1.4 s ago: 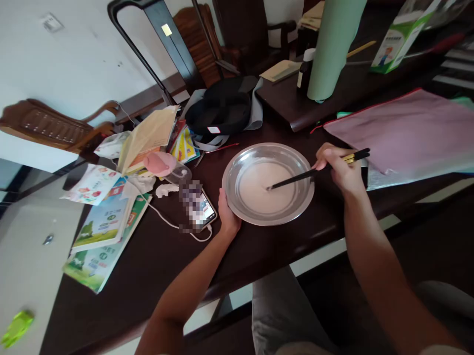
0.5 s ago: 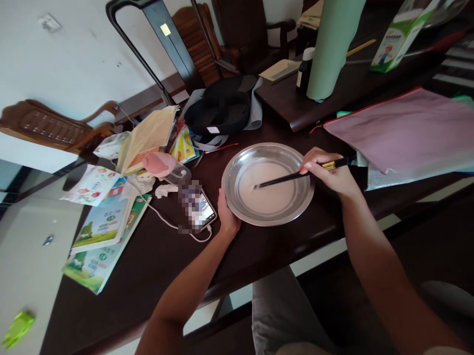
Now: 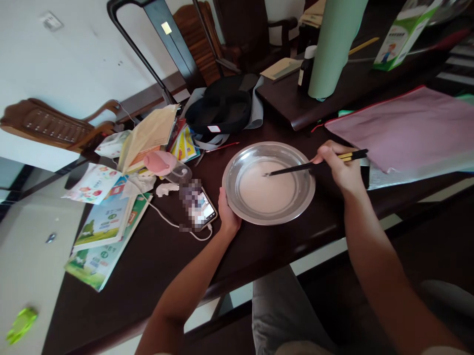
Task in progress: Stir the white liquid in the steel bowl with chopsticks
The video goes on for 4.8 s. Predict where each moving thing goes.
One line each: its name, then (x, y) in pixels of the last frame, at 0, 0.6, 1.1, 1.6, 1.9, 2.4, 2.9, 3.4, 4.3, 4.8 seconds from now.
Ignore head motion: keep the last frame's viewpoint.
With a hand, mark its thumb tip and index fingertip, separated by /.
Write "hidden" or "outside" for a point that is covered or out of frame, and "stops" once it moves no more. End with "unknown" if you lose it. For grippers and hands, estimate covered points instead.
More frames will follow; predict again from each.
pair of black and gold chopsticks: (315, 164) (300, 174) (310, 165) (314, 172) (317, 165) (314, 173) (303, 169) (319, 164) (301, 174) (309, 166)
right hand: (319, 149)/(314, 166) (304, 163)/(302, 173) (315, 152)/(310, 166) (317, 153)/(312, 170) (321, 148)/(314, 166) (316, 155)/(312, 171) (307, 158)/(304, 169) (323, 147)/(316, 165) (306, 162)/(304, 174) (312, 154)/(309, 167)

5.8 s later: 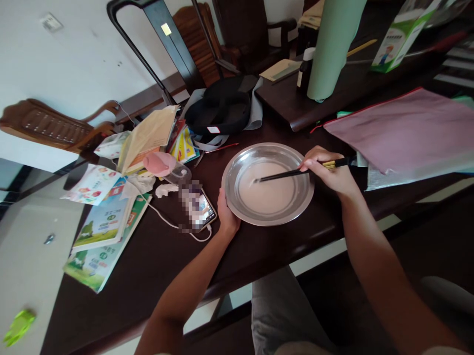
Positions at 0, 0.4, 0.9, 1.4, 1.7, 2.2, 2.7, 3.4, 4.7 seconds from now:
pair of black and gold chopsticks: (301, 172) (304, 169) (316, 170) (302, 176) (311, 176) (302, 172) (316, 168) (318, 169) (301, 175)
right hand: (305, 162)/(303, 173) (308, 159)/(305, 171) (317, 152)/(312, 170) (306, 163)/(304, 175) (314, 158)/(311, 175) (306, 163)/(303, 173) (320, 152)/(313, 170) (321, 152)/(314, 170) (305, 163)/(302, 175)

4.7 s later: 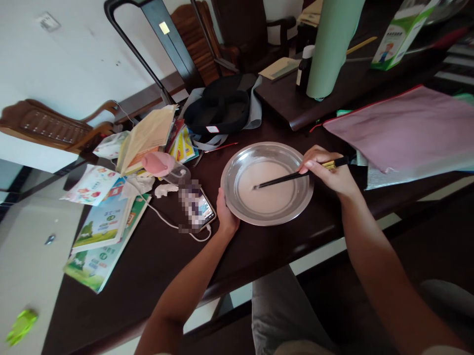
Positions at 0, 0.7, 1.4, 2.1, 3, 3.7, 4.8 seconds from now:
pair of black and gold chopsticks: (300, 175) (298, 176) (308, 177) (319, 172) (301, 176) (302, 177) (311, 176)
right hand: (304, 163)/(301, 174) (302, 167)/(300, 177) (310, 160)/(307, 176) (323, 151)/(315, 172) (305, 165)/(303, 176) (305, 163)/(304, 176) (314, 158)/(309, 176)

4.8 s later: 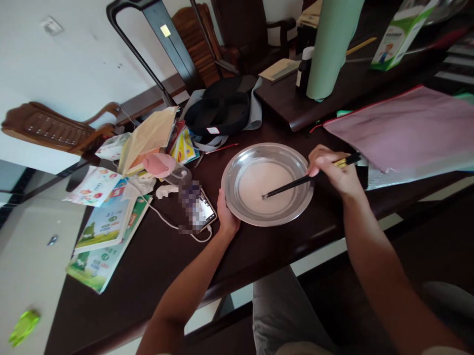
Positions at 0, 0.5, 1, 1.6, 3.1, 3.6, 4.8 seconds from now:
pair of black and gold chopsticks: (311, 177) (299, 175) (315, 167) (304, 177) (302, 179) (305, 169) (316, 167)
right hand: (314, 159)/(310, 177) (304, 165)/(302, 175) (319, 151)/(313, 169) (307, 163)/(305, 176) (306, 164)/(304, 178) (310, 158)/(306, 171) (319, 151)/(312, 169)

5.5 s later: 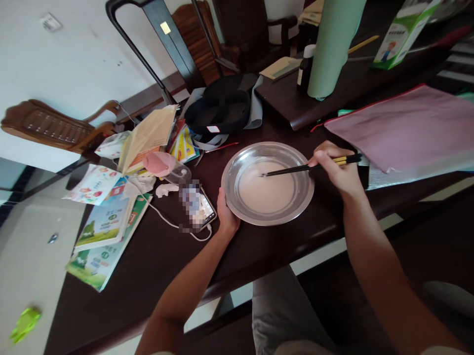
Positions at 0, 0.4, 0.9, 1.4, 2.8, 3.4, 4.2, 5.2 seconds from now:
pair of black and gold chopsticks: (310, 167) (313, 167) (311, 177) (301, 173) (303, 179) (317, 171) (313, 175) (314, 167)
right hand: (315, 154)/(309, 169) (315, 153)/(310, 169) (313, 158)/(310, 175) (305, 163)/(303, 174) (306, 165)/(305, 178) (319, 152)/(313, 172) (314, 158)/(310, 176) (318, 151)/(312, 169)

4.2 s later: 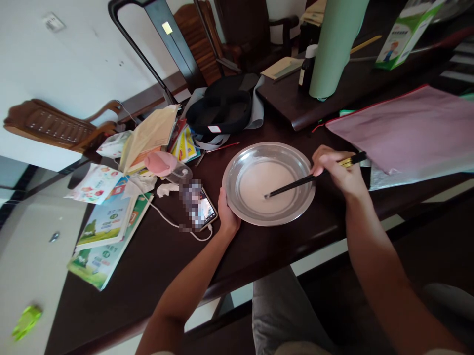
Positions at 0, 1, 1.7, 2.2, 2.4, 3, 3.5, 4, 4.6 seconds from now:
pair of black and gold chopsticks: (315, 176) (317, 167) (310, 167) (323, 170) (305, 172) (318, 175) (305, 178) (309, 170) (307, 180)
right hand: (316, 158)/(312, 176) (320, 151)/(314, 169) (315, 155)/(310, 168) (327, 150)/(318, 172) (310, 161)/(306, 173) (321, 155)/(315, 176) (307, 167)/(305, 179) (314, 157)/(309, 171) (311, 164)/(308, 179)

